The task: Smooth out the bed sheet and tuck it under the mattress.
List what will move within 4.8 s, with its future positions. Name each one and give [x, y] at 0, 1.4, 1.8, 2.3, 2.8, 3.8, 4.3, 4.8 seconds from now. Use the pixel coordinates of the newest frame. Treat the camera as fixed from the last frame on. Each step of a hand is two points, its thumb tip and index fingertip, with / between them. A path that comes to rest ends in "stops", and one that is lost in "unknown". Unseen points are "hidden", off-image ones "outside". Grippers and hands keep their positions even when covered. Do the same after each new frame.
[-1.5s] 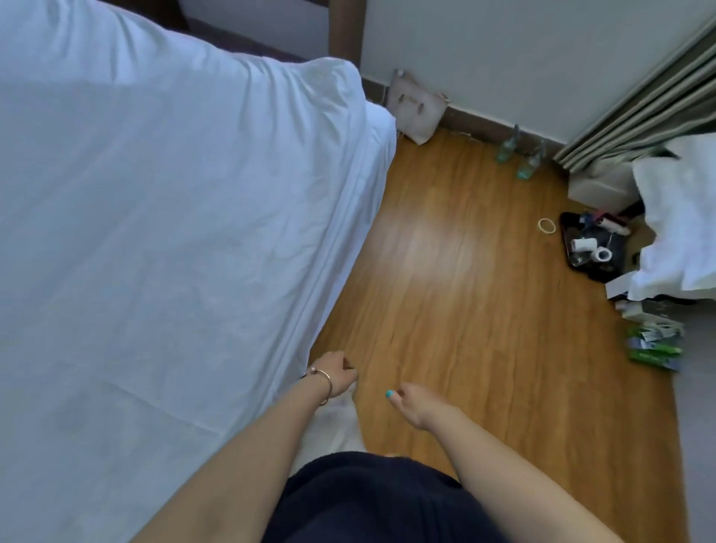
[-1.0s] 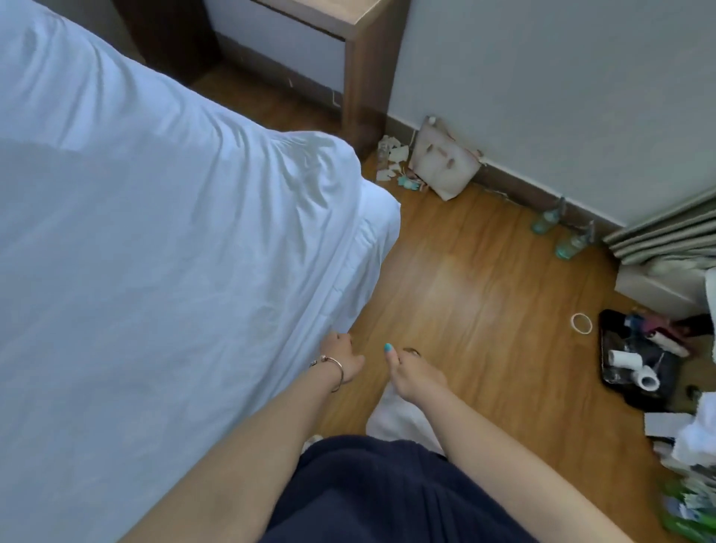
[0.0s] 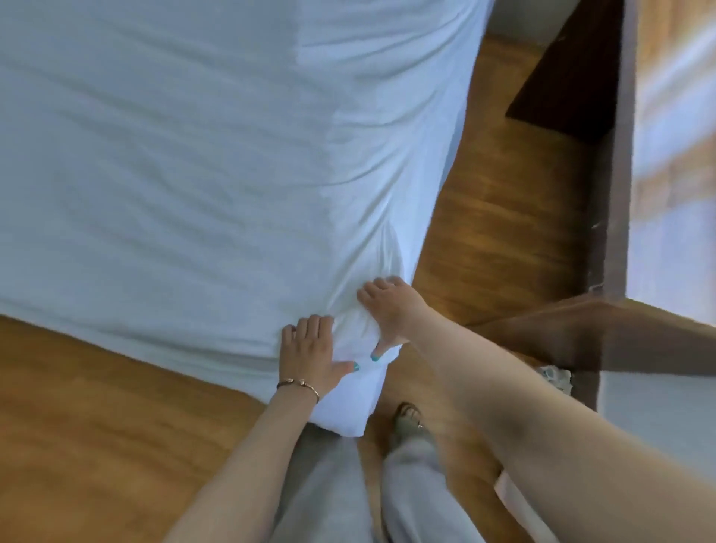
white bed sheet: [213, 157] [222, 171] [208, 74] [224, 29] [295, 6] outside outside outside
left hand: [346, 380]/[323, 343] [377, 364]/[350, 326] [384, 266]/[348, 241] [412, 168]/[386, 160] [386, 150]/[376, 135] [467, 5]/[448, 9] outside outside
right hand: [374, 356]/[363, 299] [377, 349]/[360, 307] [432, 264]/[416, 255] [443, 156]/[435, 157] [426, 82]/[404, 81] outside outside outside

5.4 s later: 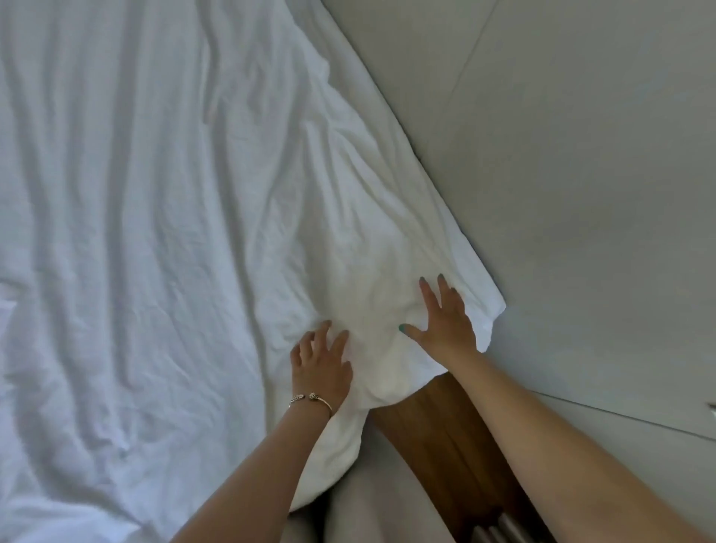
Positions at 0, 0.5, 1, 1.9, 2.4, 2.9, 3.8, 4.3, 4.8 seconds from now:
white bed sheet: [179, 246] [178, 193] [204, 180] [294, 168] [303, 191] [227, 199] [69, 279] outside outside
left hand: [346, 366]/[346, 332] [325, 305]/[327, 280] [298, 306]/[312, 292] [412, 212]/[418, 212] [382, 278]/[399, 268] [307, 329]/[294, 285] [167, 491]/[163, 452] outside outside
right hand: [400, 324]/[424, 277] [346, 331]/[366, 312] [308, 346]/[325, 350] [502, 304]/[497, 300] [401, 336]/[409, 320] [343, 376]/[358, 346] [288, 469]/[249, 456] outside/[95, 522] outside/[103, 542]

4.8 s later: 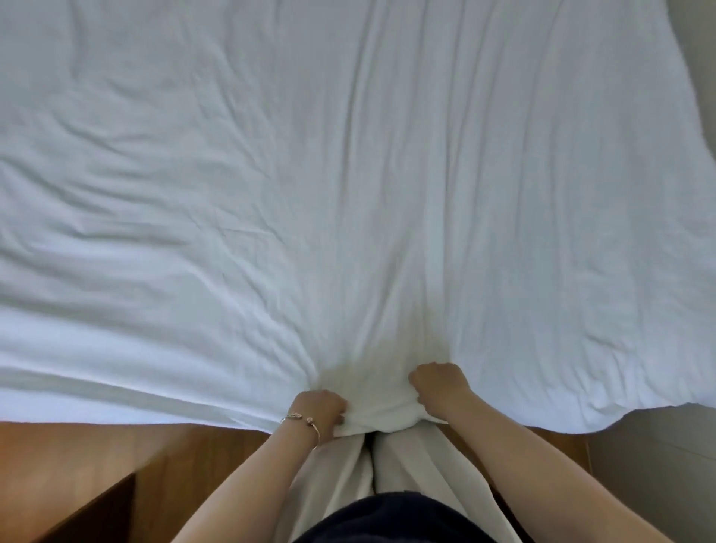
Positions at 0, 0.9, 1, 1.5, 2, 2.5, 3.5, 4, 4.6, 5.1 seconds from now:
white bed sheet: [347, 179] [156, 186] [124, 191] [60, 156] outside outside outside outside outside outside
left hand: [342, 417]/[343, 412] [86, 424]/[105, 361] [30, 406]/[57, 364] [3, 396]/[17, 385] outside outside outside outside outside outside
right hand: [422, 395]/[421, 384] [144, 434]/[157, 382] [122, 423]/[121, 389] [55, 408]/[67, 404] outside outside outside outside outside outside

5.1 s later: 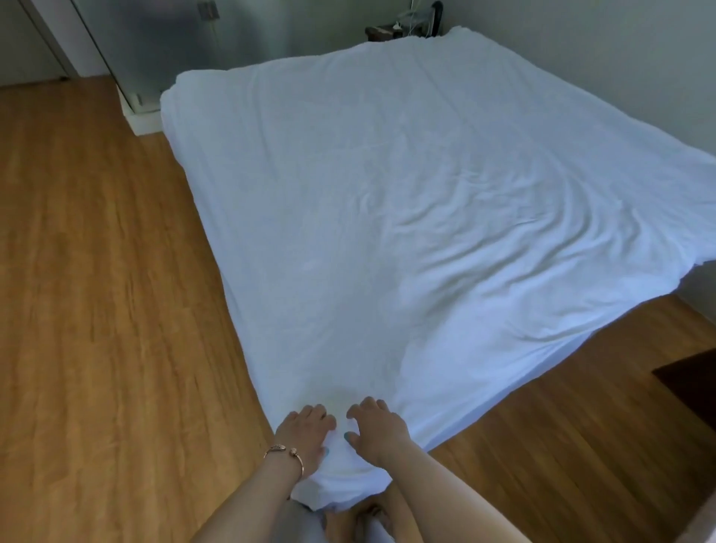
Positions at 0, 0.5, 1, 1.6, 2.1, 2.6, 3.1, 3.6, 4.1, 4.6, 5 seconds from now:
white bed sheet: [403, 179] [335, 175] [299, 164] [310, 176] [304, 143] [274, 95] [265, 78] [250, 51] [243, 37] [447, 228] [447, 228]
left hand: [326, 439]/[333, 417] [244, 353]/[264, 345] [200, 289]/[237, 285] [189, 260]/[202, 258] [203, 208]/[227, 208] [179, 123]/[198, 123] [185, 87]/[198, 88] [173, 76]/[186, 82] [184, 60]/[184, 66] [244, 42]/[246, 48] [300, 29]/[304, 36]
right hand: [346, 429]/[349, 411] [271, 406]/[292, 385] [219, 307]/[243, 296] [242, 295]/[239, 297] [222, 225]/[233, 232] [183, 135]/[198, 134] [189, 102]/[198, 107] [181, 84]/[187, 87] [187, 66]/[197, 72] [257, 41]/[262, 51] [294, 39]/[296, 48]

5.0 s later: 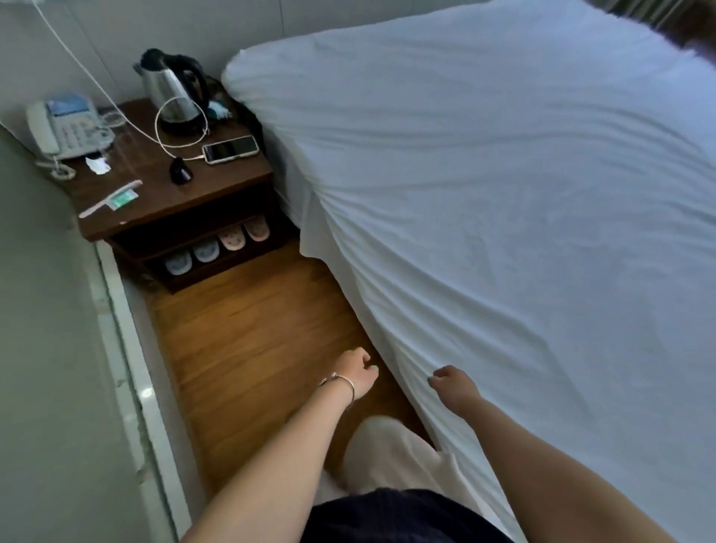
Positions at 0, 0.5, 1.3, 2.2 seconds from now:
white bed sheet: [526, 202] [526, 202] [400, 92] [384, 60]
left hand: [373, 366]/[367, 360] [360, 196]/[362, 183] [316, 125]/[324, 109] [299, 58]/[293, 43]
right hand: [430, 379]/[435, 376] [372, 212]/[385, 199] [321, 129]/[334, 121] [334, 95]/[341, 84]

